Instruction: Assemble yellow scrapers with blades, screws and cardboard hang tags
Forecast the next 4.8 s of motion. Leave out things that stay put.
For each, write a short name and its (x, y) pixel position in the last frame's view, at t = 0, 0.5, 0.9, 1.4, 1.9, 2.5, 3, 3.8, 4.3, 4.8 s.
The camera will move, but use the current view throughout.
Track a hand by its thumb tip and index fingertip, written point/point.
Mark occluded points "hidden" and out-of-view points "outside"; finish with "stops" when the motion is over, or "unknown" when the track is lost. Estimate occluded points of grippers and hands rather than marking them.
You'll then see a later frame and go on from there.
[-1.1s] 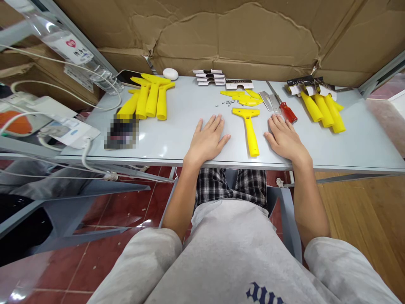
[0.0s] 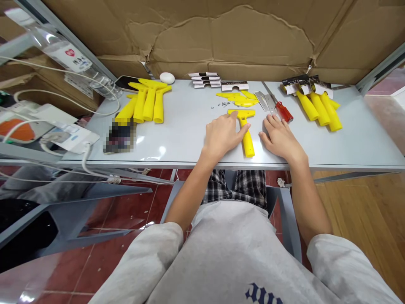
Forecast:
yellow plastic scraper: (245, 130) (242, 127) (248, 120) (239, 114) (230, 108) (220, 104) (218, 108) (215, 114) (215, 119) (216, 119)
small metal screw: hidden hidden hidden hidden hidden hidden (231, 107) (246, 97) (237, 104) (237, 104)
left hand: (246, 124)/(237, 116) (241, 131)/(240, 116) (242, 126)/(245, 113) (236, 122)/(238, 110) (228, 116)/(231, 107) (219, 110)/(224, 94) unknown
right hand: (261, 133)/(262, 122) (261, 133)/(262, 121) (261, 133)/(262, 121) (261, 134)/(260, 124) (258, 115)/(257, 109) (251, 103)/(251, 102) (235, 108)/(233, 108) (243, 98)/(244, 100) (235, 104)/(237, 105) (235, 105)/(237, 107)

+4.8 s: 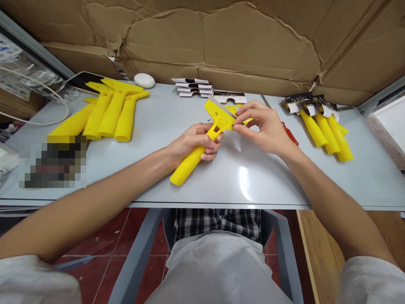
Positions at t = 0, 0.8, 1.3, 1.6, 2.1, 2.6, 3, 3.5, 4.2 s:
red-handled screwdriver: (286, 129) (280, 125) (301, 104) (325, 78) (308, 79) (305, 80) (299, 82) (289, 88) (291, 90)
small metal screw: (233, 125) (227, 118) (226, 117) (224, 115) (223, 116) (224, 116) (222, 116) stops
left hand: (219, 149)/(216, 138) (214, 140)/(209, 126) stops
right hand: (230, 127)/(232, 126) (279, 136)/(287, 121) unknown

